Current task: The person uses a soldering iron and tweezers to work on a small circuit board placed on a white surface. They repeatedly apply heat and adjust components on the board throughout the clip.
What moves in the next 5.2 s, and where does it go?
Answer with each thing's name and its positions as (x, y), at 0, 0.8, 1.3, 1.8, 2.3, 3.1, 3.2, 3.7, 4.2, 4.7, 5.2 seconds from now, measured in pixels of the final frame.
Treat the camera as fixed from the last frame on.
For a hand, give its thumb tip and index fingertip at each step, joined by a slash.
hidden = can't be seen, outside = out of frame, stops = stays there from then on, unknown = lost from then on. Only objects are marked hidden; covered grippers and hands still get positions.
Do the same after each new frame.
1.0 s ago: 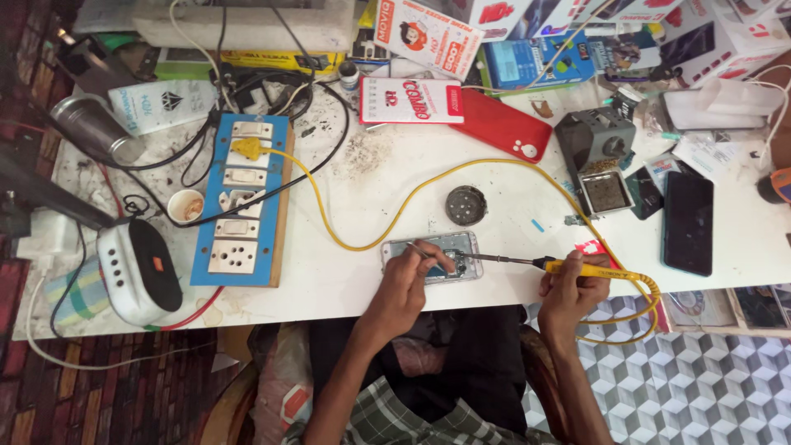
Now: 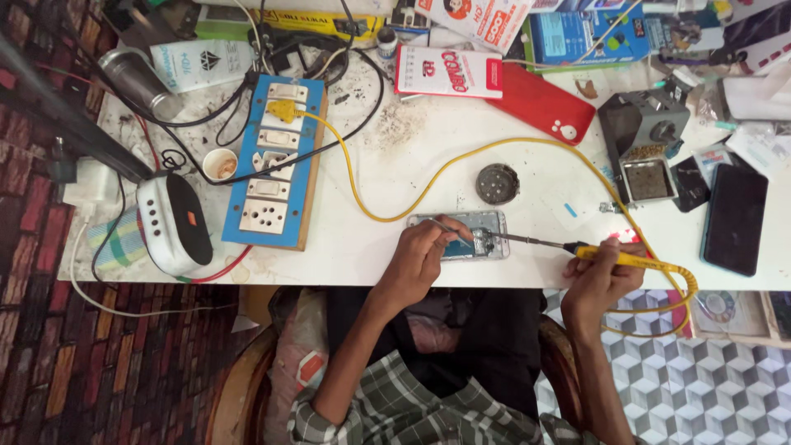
yellow soldering iron: (581, 250) (585, 250) (582, 256) (586, 255) (590, 260) (586, 259) (587, 261) (583, 259) (575, 280) (572, 299) (594, 249)
left hand: (448, 236)/(459, 238) (444, 233)/(450, 235) (443, 238)/(448, 244) (441, 236)/(451, 242) (444, 238)/(445, 247) (445, 237)/(451, 246) (444, 238)/(453, 244) (442, 237)/(456, 240) (441, 236)/(456, 236) (439, 235)/(457, 236) (440, 239)/(445, 244)
right hand: (617, 238)/(607, 251) (620, 241)/(611, 255) (621, 241)/(610, 258) (620, 244)/(605, 259) (623, 248)/(609, 262) (621, 248)/(609, 258) (622, 251)/(610, 264) (618, 247)/(607, 261) (607, 283)/(593, 290) (609, 305)/(599, 308) (637, 241)/(620, 261)

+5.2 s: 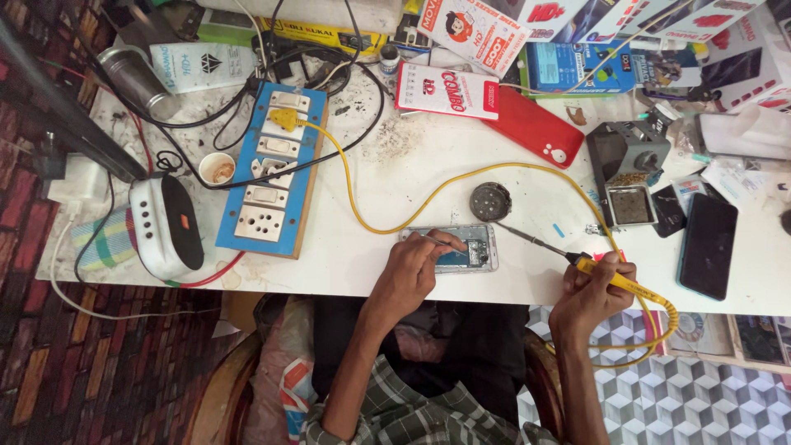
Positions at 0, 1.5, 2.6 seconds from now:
yellow soldering iron: (582, 262) (581, 257) (557, 266)
thin metal tweezers: (440, 242) (420, 230) (436, 227)
left hand: (437, 247)/(442, 252) (419, 239)/(426, 241) (438, 240)/(450, 231)
right hand: (622, 255)/(606, 274) (615, 253)/(595, 257) (587, 253)/(568, 267)

